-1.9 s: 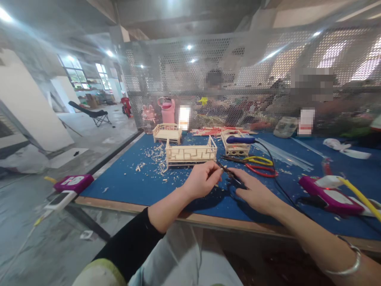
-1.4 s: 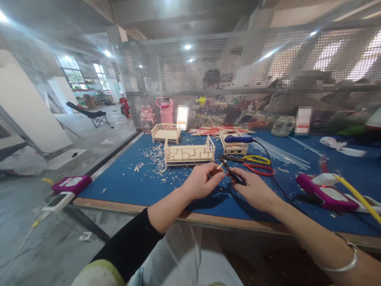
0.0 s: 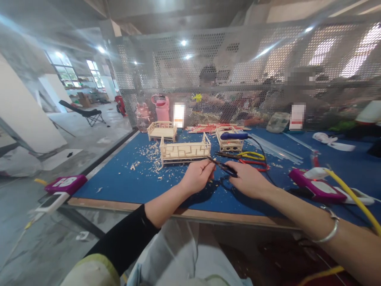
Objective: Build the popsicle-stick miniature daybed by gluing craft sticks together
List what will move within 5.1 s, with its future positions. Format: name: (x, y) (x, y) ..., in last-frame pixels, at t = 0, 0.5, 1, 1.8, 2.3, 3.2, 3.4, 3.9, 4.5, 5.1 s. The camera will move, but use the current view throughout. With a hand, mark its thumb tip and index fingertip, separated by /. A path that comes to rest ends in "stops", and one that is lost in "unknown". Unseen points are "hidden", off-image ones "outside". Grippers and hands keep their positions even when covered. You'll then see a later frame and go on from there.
small wooden stick piece: (211, 161) (212, 165) (216, 168) (198, 147) (195, 147) (196, 148) (197, 148) (194, 147) stops
left hand: (215, 164)/(214, 176) (216, 168)/(212, 179) (219, 169)/(215, 180) (197, 150)/(194, 157) (187, 129)/(191, 125) (193, 149)/(199, 130) (190, 150)/(199, 129) (194, 149)/(199, 129) stops
right hand: (230, 178)/(222, 175) (230, 181)/(225, 177) (238, 183)/(238, 184) (202, 149)/(199, 150) (199, 148)/(199, 151) (199, 148)/(197, 150) (200, 148)/(198, 151) (212, 140)/(210, 138) (217, 140)/(214, 137) (215, 141)/(213, 139)

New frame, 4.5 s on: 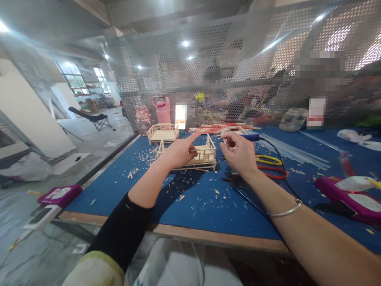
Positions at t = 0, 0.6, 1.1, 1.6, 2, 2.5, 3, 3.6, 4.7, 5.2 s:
red and yellow scissors: (265, 166) (265, 166) (265, 166) (251, 162) (256, 165) (244, 141) (224, 166) (223, 168) stops
small wooden stick piece: (196, 152) (196, 151) (200, 151) (201, 152) (199, 149) (207, 148) (206, 148) (207, 149) (209, 149) (211, 153)
left hand: (196, 154)/(202, 132) (196, 155)/(201, 132) (197, 155)/(201, 132) (196, 154)/(202, 153) (197, 153)/(199, 156) (213, 147)/(209, 149) (211, 146)/(206, 148) (212, 146)/(207, 148) (215, 147)/(214, 154) (212, 153)/(218, 155)
right hand: (222, 144)/(219, 140) (220, 145)/(218, 143) (203, 154)/(200, 155) (268, 169)/(257, 160) (268, 170)/(257, 157) (235, 153)/(231, 140) (223, 169)/(213, 153) (223, 172)/(210, 153) (223, 170)/(216, 157) (223, 172)/(222, 166)

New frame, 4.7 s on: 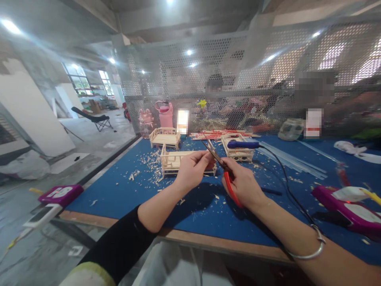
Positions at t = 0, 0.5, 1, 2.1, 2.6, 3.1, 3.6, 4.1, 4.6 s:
red and yellow scissors: (226, 173) (227, 174) (235, 164) hidden (263, 177) stops
small wooden stick piece: (211, 154) (212, 158) (213, 156) (193, 146) (201, 150) (204, 152) (200, 157) (200, 156) (203, 157)
left hand: (217, 152)/(216, 159) (214, 158)/(219, 160) (212, 157)/(213, 157) (193, 147)/(195, 149) (201, 151)/(201, 152) (200, 152)/(203, 151) (193, 160)/(204, 145) (198, 159)/(205, 146) (198, 159)/(205, 146)
right hand: (223, 175)/(217, 163) (224, 177)/(223, 172) (227, 168)/(228, 165) unknown

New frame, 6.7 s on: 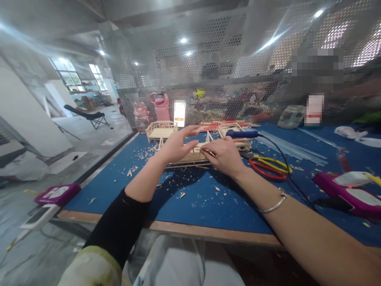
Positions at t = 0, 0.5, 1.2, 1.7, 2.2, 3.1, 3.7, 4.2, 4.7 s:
blue hot glue gun: (242, 134) (242, 134) (237, 135) (242, 130) (240, 136) (225, 152) (219, 152) (217, 153) (233, 151)
small wooden stick piece: (200, 148) (180, 128) (164, 133) (168, 136) (169, 137) (171, 137) stops
left hand: (196, 142)/(199, 128) (178, 127)/(180, 137) (162, 131)/(166, 135) (167, 136)/(172, 142) stops
right hand: (202, 149)/(201, 152) (217, 134)/(214, 125) (238, 145)/(232, 139) (247, 137)/(247, 124) (236, 153)/(236, 146) (226, 159)/(228, 170) (218, 159)/(224, 170) (218, 161)/(225, 172) (233, 158)/(236, 167)

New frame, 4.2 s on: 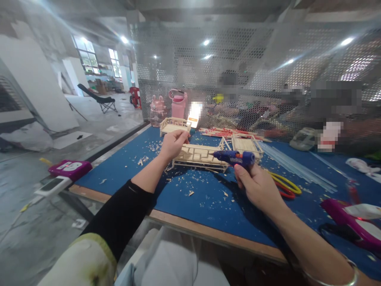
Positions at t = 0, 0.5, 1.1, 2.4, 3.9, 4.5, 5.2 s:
popsicle-stick daybed with lattice back: (200, 155) (200, 155) (200, 155) (200, 155) (200, 155) (200, 155) (206, 138)
blue hot glue gun: (236, 157) (252, 158) (248, 145) (258, 147) stops
small wooden stick piece: (189, 133) (189, 133) (203, 139) (209, 149) (215, 151) hidden hidden
left hand: (188, 132)/(190, 139) (187, 132)/(189, 138) (203, 141)/(204, 141) (197, 147)/(207, 131) (195, 143)/(206, 130) (198, 141)/(204, 131) (199, 135)/(198, 142)
right hand: (235, 165)/(239, 177) (251, 165)/(251, 175) (247, 147)/(244, 144) (217, 152)/(218, 156) (220, 157)/(215, 154) (244, 142)/(252, 155) (232, 145)/(228, 148)

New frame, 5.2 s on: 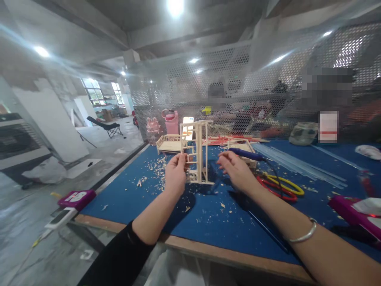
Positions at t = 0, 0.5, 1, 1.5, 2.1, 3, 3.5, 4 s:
popsicle-stick daybed with lattice back: (196, 153) (204, 159) stops
left hand: (187, 152)/(189, 157) (187, 156)/(186, 151) (191, 158)/(184, 143) (198, 165)/(184, 145) (194, 163)/(182, 145) (195, 159)/(181, 140) (193, 160)/(179, 137) (185, 159)/(179, 140)
right hand: (220, 157)/(219, 159) (211, 176)/(210, 176) (210, 176)/(209, 179) (205, 176)/(210, 161) (209, 176)/(206, 165) stops

